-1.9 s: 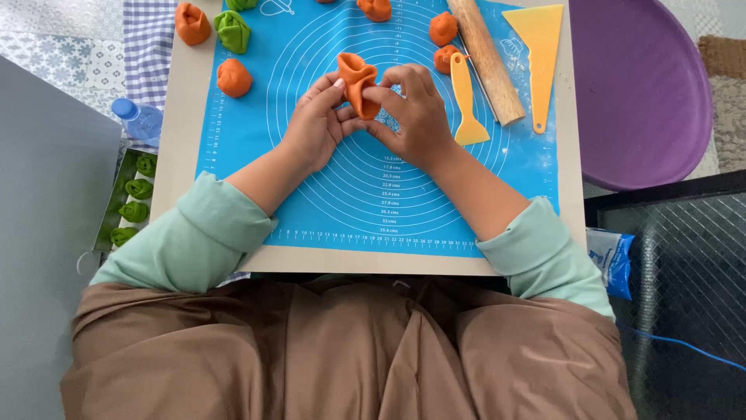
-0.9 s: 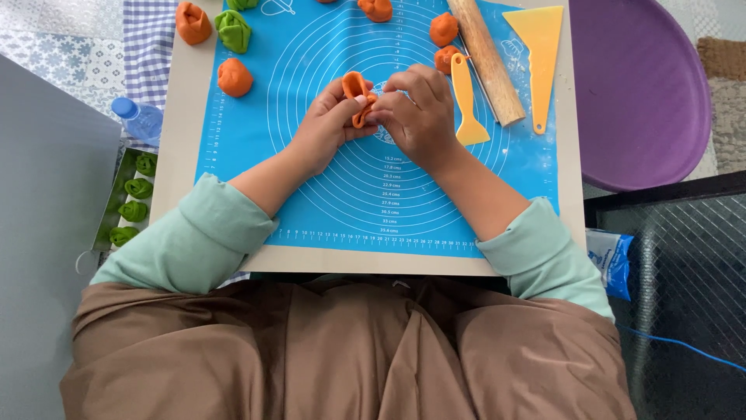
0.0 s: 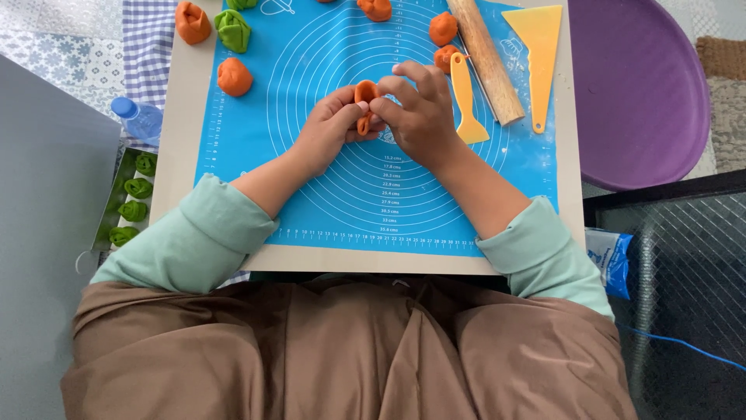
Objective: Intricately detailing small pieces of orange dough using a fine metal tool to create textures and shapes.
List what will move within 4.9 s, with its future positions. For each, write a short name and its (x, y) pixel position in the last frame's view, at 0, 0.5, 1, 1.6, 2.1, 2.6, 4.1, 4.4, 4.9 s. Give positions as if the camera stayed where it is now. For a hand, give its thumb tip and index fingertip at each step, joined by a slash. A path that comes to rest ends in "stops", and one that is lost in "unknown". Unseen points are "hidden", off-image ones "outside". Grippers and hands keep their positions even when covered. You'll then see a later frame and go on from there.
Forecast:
orange dough piece: (365, 103) (365, 108) (365, 110) (369, 94) (363, 99) (376, 89) (364, 82) (363, 87) (359, 95)
thin metal tool: (478, 76) (478, 76) (478, 76) (478, 76) (478, 76) (478, 76) (478, 76) (478, 76) (482, 60)
wooden rolling pin: (485, 56) (485, 56) (485, 56) (485, 56) (485, 56) (485, 56) (485, 56) (485, 56) (480, 40)
left hand: (366, 102)/(378, 95) (357, 98)/(378, 87) (351, 98)/(378, 84) (368, 101)/(370, 74) (365, 95)/(364, 87) (374, 105)/(375, 68) (343, 79)/(367, 70) (341, 75)/(369, 72) (350, 89)/(371, 75)
right hand: (370, 98)/(375, 104) (361, 109)/(361, 77) (368, 107)/(374, 98) (380, 87)/(372, 80) (367, 103)/(374, 90) (391, 80)/(393, 77) (370, 99)/(370, 94) (367, 106)/(382, 95) (486, 70)/(493, 77)

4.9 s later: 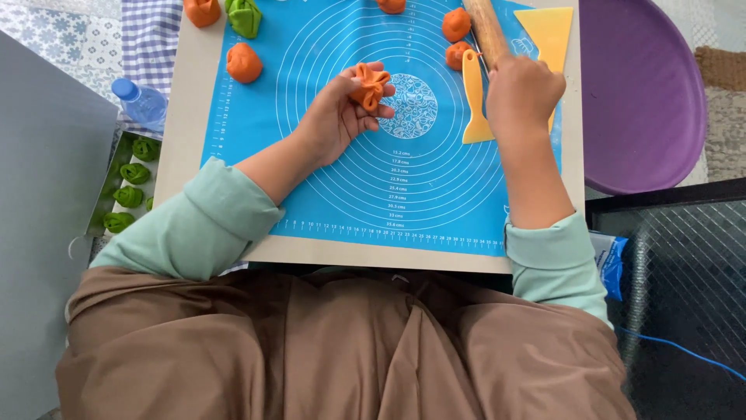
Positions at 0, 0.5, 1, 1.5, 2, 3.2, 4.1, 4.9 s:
thin metal tool: (496, 59) (502, 41) (508, 23) (465, 104) (443, 128) (411, 163) (415, 167) (466, 112)
wooden rolling pin: (492, 37) (505, 37) (520, 47) stops
left hand: (362, 80)/(383, 68) (376, 86)/(388, 74) (367, 73)/(375, 59) (380, 89)/(385, 72) (381, 91)/(383, 73) (372, 79)/(383, 75) (377, 86)/(386, 71) (388, 98)/(394, 81)
right hand: (495, 68)/(502, 75) (499, 84)/(502, 91) (508, 51)/(496, 64) (414, 109)/(427, 100) (404, 120)/(408, 113) (381, 140)/(384, 142) (386, 145)/(384, 145) (421, 106)/(430, 103)

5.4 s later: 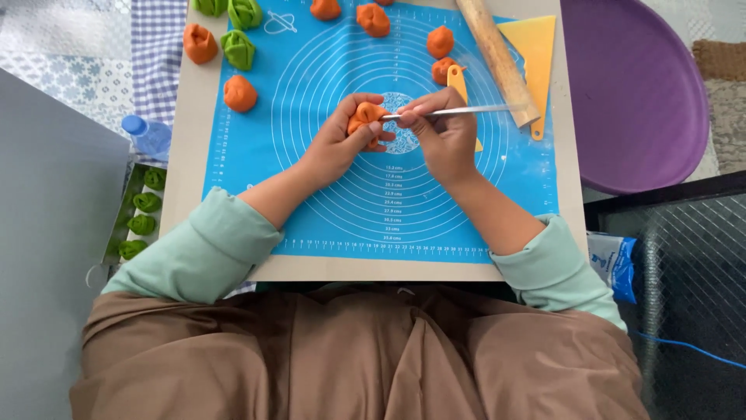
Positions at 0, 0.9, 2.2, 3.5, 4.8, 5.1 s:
orange dough piece: (367, 121) (370, 121) (375, 125) (384, 134) (370, 111) (366, 110)
thin metal tool: (452, 111) (448, 95) (450, 112) (454, 84) (481, 96) (444, 144)
left hand: (378, 125)/(384, 98) (377, 117)/(383, 103) (384, 132)/(388, 101) (390, 136)/(395, 112) (369, 113)/(372, 97) (364, 107)/(368, 91)
right hand: (405, 108)/(415, 115) (419, 95)/(424, 102) (403, 115)/(418, 118) (425, 88)/(428, 100) (440, 103)/(454, 100) (398, 138)/(413, 140)

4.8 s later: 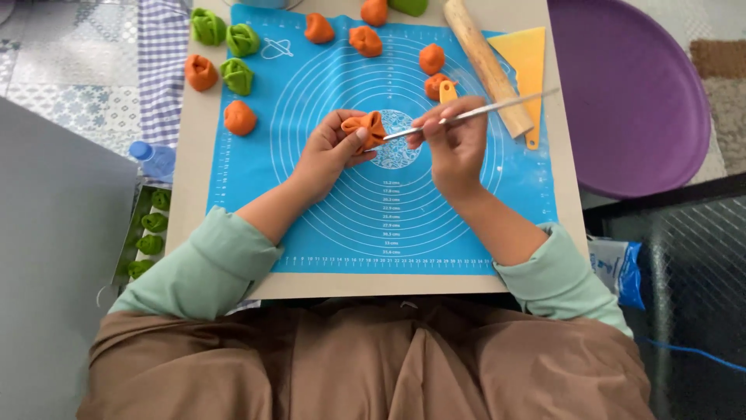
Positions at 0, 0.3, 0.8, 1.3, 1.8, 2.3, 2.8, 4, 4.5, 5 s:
orange dough piece: (365, 129) (361, 128) (362, 125) (352, 122) (355, 129) (361, 139) (348, 121) (329, 104) (332, 108) (338, 108)
thin metal tool: (471, 113) (436, 160) (396, 196) (390, 194) (436, 132) (440, 118) (427, 153) (410, 110) (412, 117) (414, 125)
left hand: (365, 131)/(367, 115) (359, 126)/(363, 110) (351, 118)/(362, 105) (351, 119)/(352, 108) (362, 126)/(365, 109) (370, 134)/(372, 114) (350, 116)/(353, 102) (333, 106)/(327, 85) (344, 111)/(332, 88) (343, 111)/(338, 88)
right hand: (431, 121)/(445, 117) (392, 156)/(406, 157) (368, 174)/(373, 178) (365, 177)/(364, 180) (403, 123)/(399, 131) (413, 114)/(414, 111) (388, 149)/(389, 147) (415, 108)/(421, 104) (404, 114)/(413, 111) (399, 117)/(408, 132)

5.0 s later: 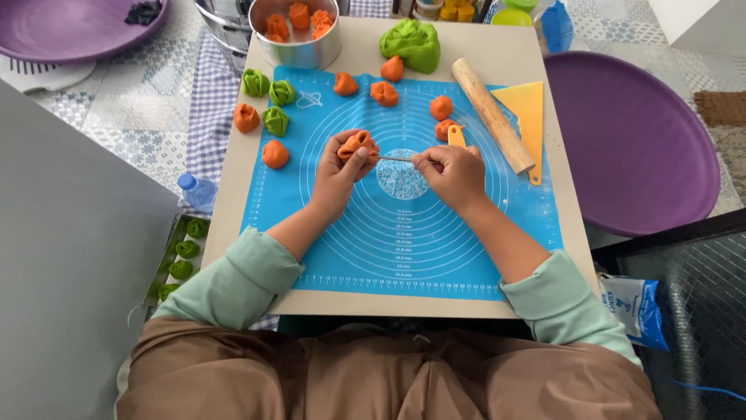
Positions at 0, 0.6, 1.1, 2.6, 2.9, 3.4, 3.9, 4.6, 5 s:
orange dough piece: (359, 147) (366, 151) (356, 152) (366, 153) (361, 153) (373, 162) (377, 168) (385, 168) (380, 160)
thin metal tool: (425, 162) (426, 161) (445, 135) (428, 157) (440, 138) (449, 157) (448, 145) (457, 143) (446, 153)
left hand: (364, 150)/(360, 131) (369, 150)/(374, 139) (359, 146)/(350, 139) (364, 149)/(365, 138) (356, 145)/(358, 138) (371, 157)/(370, 147) (382, 166)/(384, 148) (377, 159)/(390, 149) (372, 153)/(386, 138)
right hand: (412, 155)/(420, 168) (412, 151)/(423, 171) (440, 132)/(452, 132) (414, 154)/(426, 160) (432, 139)/(440, 141) (432, 158)/(442, 156) (429, 148)/(438, 150) (438, 144)/(448, 145) (438, 148)/(442, 153)

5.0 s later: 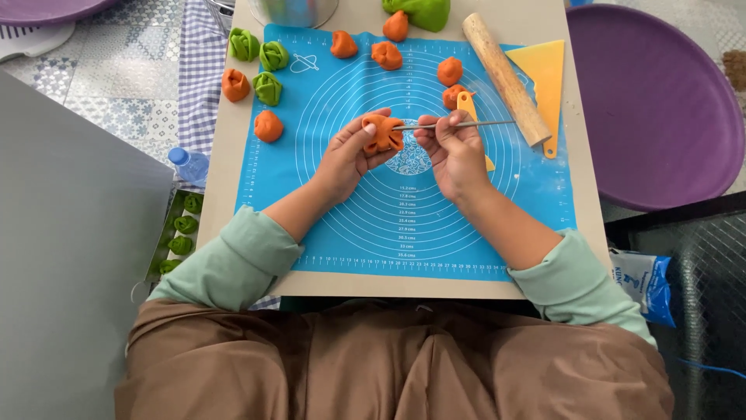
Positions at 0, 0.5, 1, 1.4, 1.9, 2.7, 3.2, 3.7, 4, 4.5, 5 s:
orange dough piece: (382, 133) (384, 139) (384, 148) (384, 147) (390, 151) (391, 156) (377, 139) (391, 148) (385, 144) (380, 135) (389, 139)
thin metal tool: (453, 125) (460, 123) (452, 120) (459, 118) (463, 118) (476, 109) (449, 145) (459, 119) (470, 133) (448, 152) (469, 117)
left hand: (373, 125)/(388, 108) (377, 139)/(386, 116) (373, 141)/(396, 125) (378, 141)/(392, 127) (382, 151)/(399, 125) (394, 148)/(406, 137) (370, 125)/(384, 115) (386, 139)/(404, 133) (383, 137)/(391, 128) (367, 128)/(383, 117) (375, 140)/(391, 118)
right hand: (445, 119)/(450, 124) (435, 122)/(446, 128) (437, 118)/(446, 122) (440, 117)/(448, 121) (438, 120)/(450, 123) (459, 109)/(469, 109) (420, 140)/(433, 145) (448, 114)/(454, 118) (451, 130)/(464, 133) (418, 144)/(428, 155) (449, 114)/(456, 117)

